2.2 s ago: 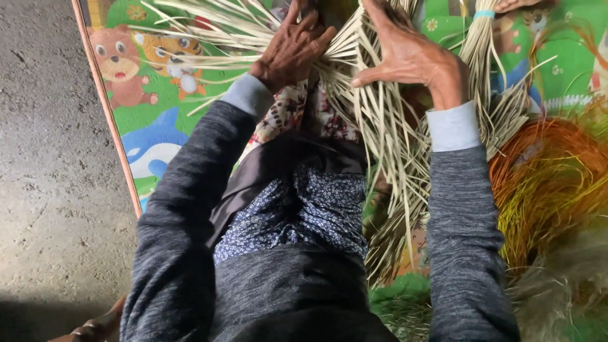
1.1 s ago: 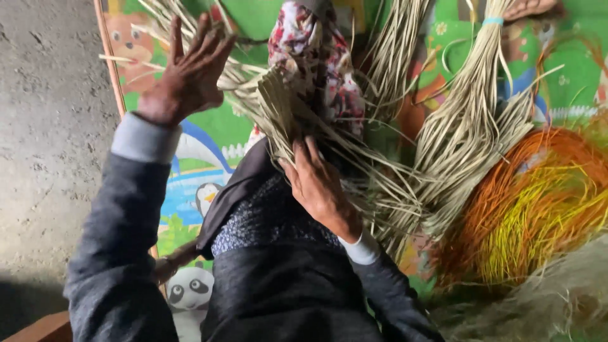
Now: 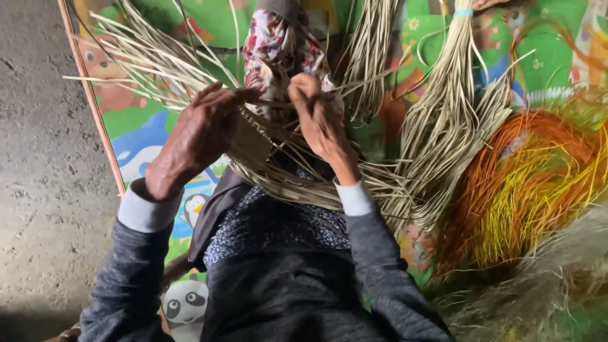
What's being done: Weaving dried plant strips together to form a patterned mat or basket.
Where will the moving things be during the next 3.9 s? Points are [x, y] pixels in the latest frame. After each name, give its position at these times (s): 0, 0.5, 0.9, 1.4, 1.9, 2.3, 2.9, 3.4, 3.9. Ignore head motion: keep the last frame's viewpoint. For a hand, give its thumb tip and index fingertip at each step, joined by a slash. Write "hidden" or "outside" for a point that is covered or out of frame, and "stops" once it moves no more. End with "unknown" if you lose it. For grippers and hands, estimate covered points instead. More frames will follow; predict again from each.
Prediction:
partly woven straw piece with loose ends: [253, 138] [262, 135] [269, 126] [271, 131] [251, 125] [217, 134] [217, 134] [217, 134] [213, 128]
untied bundle of pale dried strips: [371, 46] [371, 46] [371, 46] [391, 16] [413, 25] [384, 26] [319, 54] stops
left hand: [236, 111]/[256, 94] [244, 106]/[273, 92] [264, 115]/[274, 111] [278, 115]/[292, 93] [259, 102]/[254, 62] [172, 141]/[176, 130] [215, 139]/[212, 131] [227, 113]/[224, 102] [228, 105]/[233, 102]
right hand: [292, 97]/[291, 84] [298, 160]/[317, 170] [376, 120]/[386, 139] [353, 54]/[350, 36] [381, 65]/[400, 51] [367, 67]/[383, 48] [389, 31]/[382, 36] [431, 41]/[414, 32] [298, 91]/[294, 86]

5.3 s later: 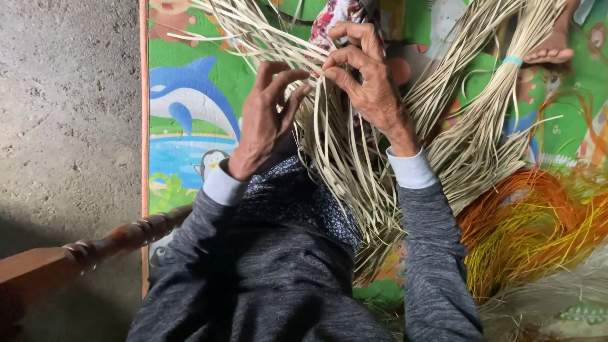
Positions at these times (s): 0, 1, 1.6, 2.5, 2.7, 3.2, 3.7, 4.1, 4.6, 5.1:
partly woven straw piece with loose ends: [323, 87] [341, 100] [336, 91] [334, 87] [334, 89] [333, 93] [333, 90] [341, 86] [337, 83] [341, 88]
left hand: [309, 87]/[305, 78] [333, 101]/[330, 96] [319, 80]/[318, 85] [317, 79]/[322, 78] [318, 68]/[321, 69] [331, 79]/[324, 79] [314, 76]/[309, 81] [320, 75]/[316, 78] [326, 72]/[322, 75] [297, 65]/[296, 41]
right hand: [320, 74]/[326, 72] [334, 91]/[338, 91] [335, 72]/[333, 72] [340, 77]/[340, 76] [339, 96]/[339, 95] [329, 101]/[330, 97] [447, 81]/[454, 61] [366, 83]/[395, 51] [300, 111]/[339, 81] [344, 98]/[362, 70]

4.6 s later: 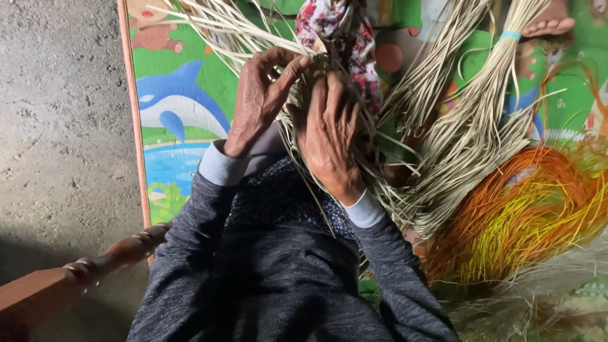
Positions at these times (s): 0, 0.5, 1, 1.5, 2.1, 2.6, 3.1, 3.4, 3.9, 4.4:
left hand: [306, 63]/[304, 67] [281, 58]/[277, 33] [301, 73]/[298, 62] [301, 64]/[301, 60] [315, 76]/[313, 72] [310, 75]/[308, 76] [307, 69]/[306, 77] [313, 80]/[311, 76] [313, 75]/[306, 78] [311, 73]/[308, 77]
right hand: [287, 106]/[323, 71] [332, 89]/[348, 57] [317, 85]/[351, 40] [324, 79]/[330, 65] [329, 74]/[325, 71] [317, 75]/[325, 64] [312, 72]/[312, 63] [323, 71]/[313, 65] [315, 59]/[313, 58] [308, 51]/[309, 51]

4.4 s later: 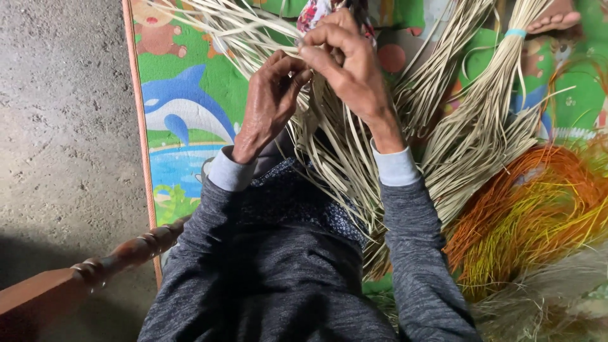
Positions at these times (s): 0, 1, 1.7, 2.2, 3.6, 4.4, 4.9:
left hand: [311, 75]/[308, 79] [311, 75]/[303, 81] [318, 79]/[312, 81] [254, 53]/[249, 47] [311, 76]/[304, 68] [309, 81]/[304, 81] [307, 90]/[299, 90]
right hand: [307, 54]/[308, 54] [412, 96]/[426, 88] [325, 84]/[329, 88] [320, 83]/[322, 93] [322, 79]/[330, 89] [318, 93]/[323, 94] [314, 92]/[313, 88]

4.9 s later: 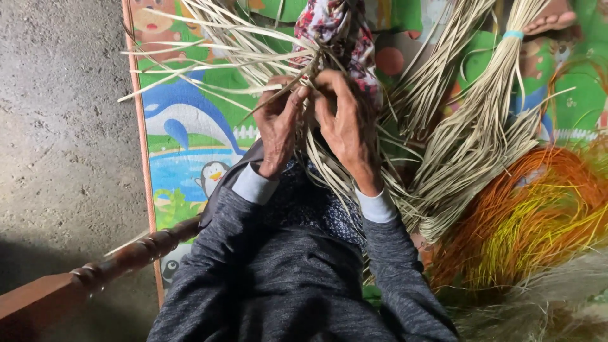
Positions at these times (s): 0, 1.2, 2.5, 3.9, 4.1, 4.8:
partly woven straw piece with loose ends: [312, 84] [320, 82] [340, 81] [329, 73] [330, 74] [336, 75]
left hand: [308, 89]/[300, 90] [308, 79]/[307, 78] [332, 85]/[322, 98] [323, 78]/[318, 78] [322, 72]/[317, 78] [330, 74]/[326, 80]
right hand: [314, 92]/[313, 87] [326, 92]/[333, 91] [300, 122]/[296, 102] [346, 54]/[334, 64] [356, 90]/[345, 102] [371, 70]/[428, 44]

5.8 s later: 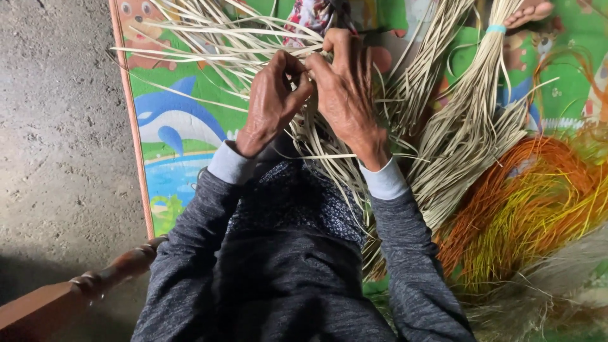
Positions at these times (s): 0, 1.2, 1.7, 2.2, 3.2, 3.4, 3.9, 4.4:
partly woven straw piece with loose ends: [312, 81] [312, 82] [312, 83] [313, 73] [310, 73] [311, 72] [320, 70] [318, 70]
left hand: [307, 81]/[301, 75] [213, 43]/[209, 43] [307, 89]/[306, 77] [304, 74]/[297, 67] [287, 71]/[268, 55] [288, 83]/[275, 76] [313, 80]/[309, 76] [313, 75]/[303, 71]
right hand: [307, 67]/[316, 68] [316, 72]/[319, 74] [322, 68]/[322, 63] [322, 92]/[325, 89] [324, 81]/[320, 74] [328, 75]/[322, 66] [336, 71]/[344, 59] [321, 92]/[323, 69]

